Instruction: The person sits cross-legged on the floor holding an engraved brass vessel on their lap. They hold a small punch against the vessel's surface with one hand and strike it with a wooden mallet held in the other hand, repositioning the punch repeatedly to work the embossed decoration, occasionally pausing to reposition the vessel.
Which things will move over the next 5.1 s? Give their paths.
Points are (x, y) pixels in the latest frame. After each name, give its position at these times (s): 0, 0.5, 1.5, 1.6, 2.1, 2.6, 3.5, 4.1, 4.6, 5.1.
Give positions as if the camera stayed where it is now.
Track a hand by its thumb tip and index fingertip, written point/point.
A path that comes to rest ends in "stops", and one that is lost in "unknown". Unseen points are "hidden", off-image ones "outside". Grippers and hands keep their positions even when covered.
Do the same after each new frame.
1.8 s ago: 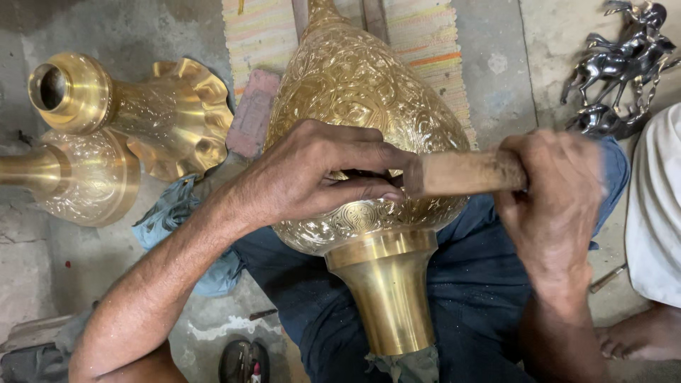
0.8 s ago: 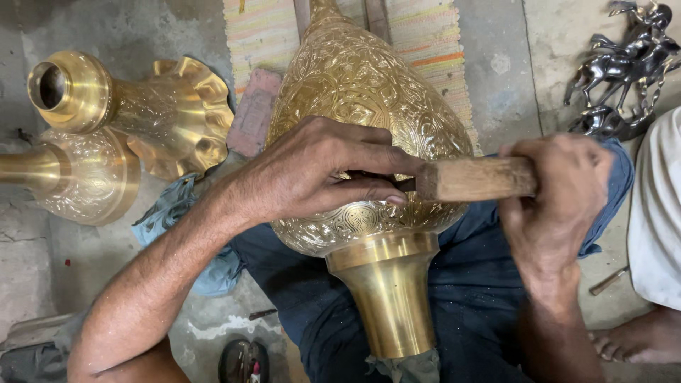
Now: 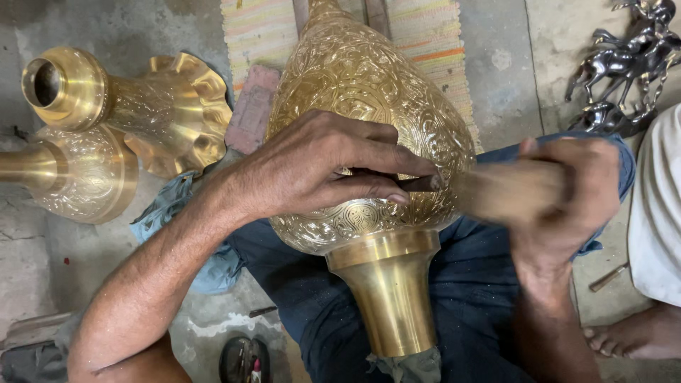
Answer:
small dark metal punch: (418, 184) (411, 176) (408, 177) (414, 176) (415, 176) (418, 173) (388, 139) (393, 140) (391, 151) (390, 148)
wooden stick mallet: (524, 191) (608, 175) (494, 172) (608, 178) (606, 178) (512, 164) (481, 79) (484, 98) (476, 114) (478, 115)
left hand: (398, 203)/(425, 175) (397, 198)/(425, 169) (397, 197)/(426, 164) (398, 199)/(426, 165) (397, 197)/(428, 166) (396, 192)/(422, 162) (385, 169)/(389, 130) (388, 168)/(394, 129) (390, 175)/(390, 144) (389, 171)/(391, 135)
right hand: (520, 157)/(534, 147) (557, 146)/(615, 132) (517, 172)/(526, 152) (523, 167)/(528, 160) (507, 164)/(530, 165) (501, 168)/(523, 156) (490, 101)/(508, 70) (488, 102)/(504, 88) (481, 126)/(492, 94) (485, 125)/(506, 102)

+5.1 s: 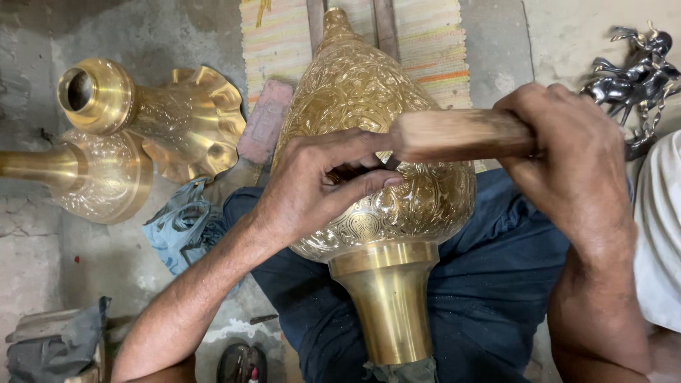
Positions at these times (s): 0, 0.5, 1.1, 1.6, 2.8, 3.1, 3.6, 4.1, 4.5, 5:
small dark metal punch: (393, 162) (395, 157) (395, 156) (397, 159) (398, 161) (383, 152) (390, 161) (389, 165) (393, 161) (393, 159)
wooden stick mallet: (479, 134) (491, 131) (582, 95) (482, 137) (527, 119) (495, 132) (531, 122) (477, 152) (540, 104) (543, 100)
left hand: (391, 183)/(395, 150) (389, 183)/(395, 147) (388, 183)/(395, 146) (389, 187)/(395, 149) (387, 190)/(398, 149) (379, 181)/(387, 148) stops
right hand: (485, 144)/(505, 123) (485, 139)/(505, 121) (504, 118)/(520, 110) (487, 152)/(501, 133) (492, 161)/(504, 144) (488, 161)/(509, 142) (496, 134)/(522, 119) (487, 152)/(502, 133) (491, 147)/(509, 129) (494, 147)/(499, 131)

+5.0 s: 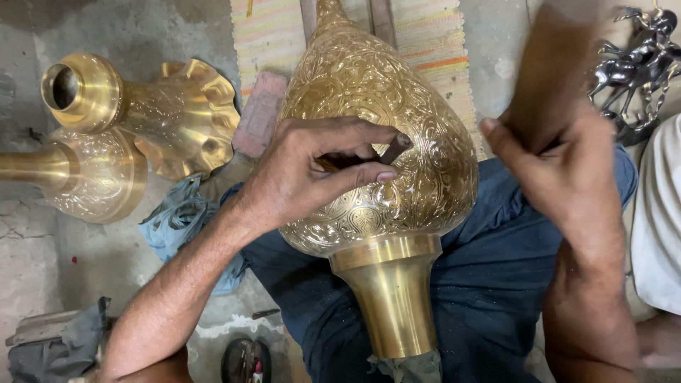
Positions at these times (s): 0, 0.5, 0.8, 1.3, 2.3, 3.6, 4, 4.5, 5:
small dark metal punch: (394, 151) (394, 149) (392, 149) (390, 152) (396, 151) (391, 158) (391, 159) (377, 156) (387, 151)
wooden stick mallet: (548, 85) (544, 85) (492, 115) (475, 134) (517, 134) (478, 148) (473, 144) (464, 146) (469, 125)
right hand: (497, 135)/(503, 119) (496, 141)/(502, 115) (495, 138)/(517, 114) (491, 136)/(514, 120) (505, 138)/(523, 130) (502, 150)/(521, 130) (498, 155)/(518, 133) (493, 165)/(500, 137) (488, 145)/(497, 116)

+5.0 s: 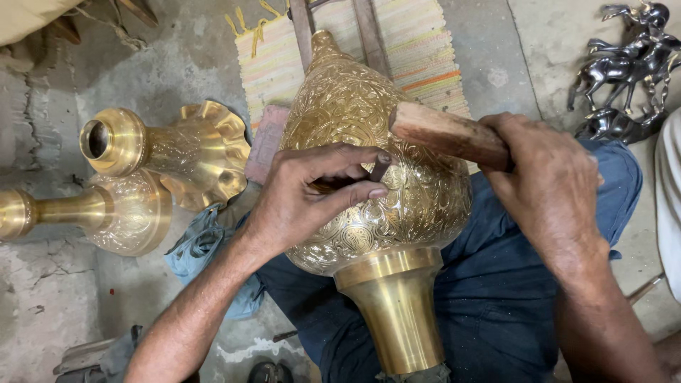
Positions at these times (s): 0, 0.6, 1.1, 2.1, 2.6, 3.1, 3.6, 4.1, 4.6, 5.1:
small dark metal punch: (379, 170) (381, 168) (383, 168) (385, 169) (390, 168) (397, 166) (402, 165) stops
wooden stick mallet: (461, 137) (497, 123) (525, 117) (462, 153) (470, 145) (553, 109) (617, 119) (518, 149) (516, 147) (539, 149)
left hand: (373, 193)/(378, 158) (376, 194)/(380, 157) (377, 192)/(383, 158) (378, 191)/(384, 157) (383, 193)/(389, 158) (390, 195)/(400, 158) (393, 193)/(402, 157) (393, 192)/(406, 158) stops
right hand: (482, 154)/(486, 126) (486, 147)/(502, 132) (480, 153)/(503, 128) (489, 150)/(503, 149) (491, 160)/(501, 150) (502, 159)/(514, 143) (519, 142)/(541, 134) (501, 168)/(516, 142) (503, 162)/(520, 138) (503, 162)/(514, 147)

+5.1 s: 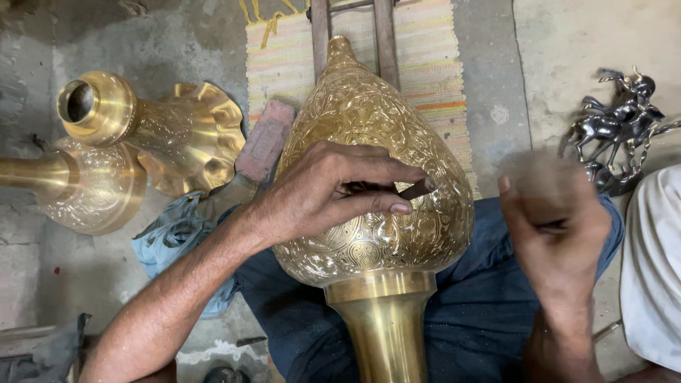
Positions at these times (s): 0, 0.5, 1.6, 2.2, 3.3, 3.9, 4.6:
small dark metal punch: (416, 189) (416, 192) (416, 194) (417, 193) (344, 113) (356, 139) (298, 204)
wooden stick mallet: (541, 191) (546, 178) (599, 211) (604, 208) (473, 175) (467, 168) (484, 177)
left hand: (401, 212)/(418, 182) (401, 214)/(420, 183) (400, 216)/(421, 185) (399, 214)/(420, 185) (355, 138)/(356, 103) (364, 160)/(364, 125) (314, 214)/(300, 189)
right hand: (505, 198)/(517, 185) (499, 206)/(525, 184) (551, 183)/(570, 184) (539, 193)/(556, 188) (494, 196)/(508, 173) (484, 194)/(497, 170) (491, 207)/(507, 185)

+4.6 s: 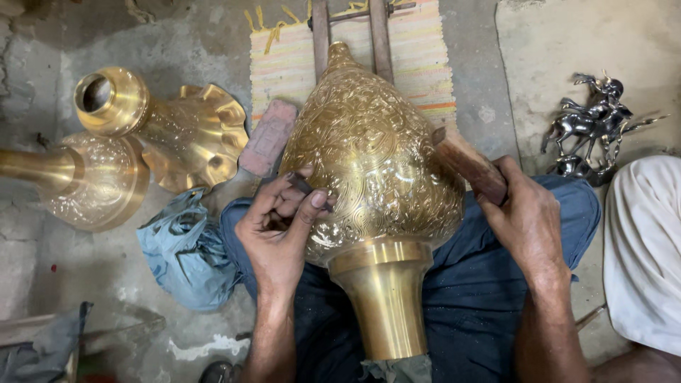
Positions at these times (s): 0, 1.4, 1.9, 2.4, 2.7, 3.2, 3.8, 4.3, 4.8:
small dark metal punch: (302, 186) (360, 184) (358, 184) (358, 181) (360, 182) (357, 184) (355, 189) (359, 190) (358, 184)
wooden stick mallet: (473, 168) (420, 121) (418, 121) (420, 109) (436, 81) (411, 121) (417, 129) (421, 134) (417, 123)
left hand: (318, 196)/(304, 173) (369, 194)/(351, 171) stops
right hand: (481, 196)/(495, 174) (462, 114)/(451, 80) (458, 119)/(445, 82) (463, 126)/(452, 86) (470, 122)/(465, 92) (461, 121)/(454, 81) (461, 132)/(454, 91) (468, 128)/(462, 96) (469, 131)/(455, 94)

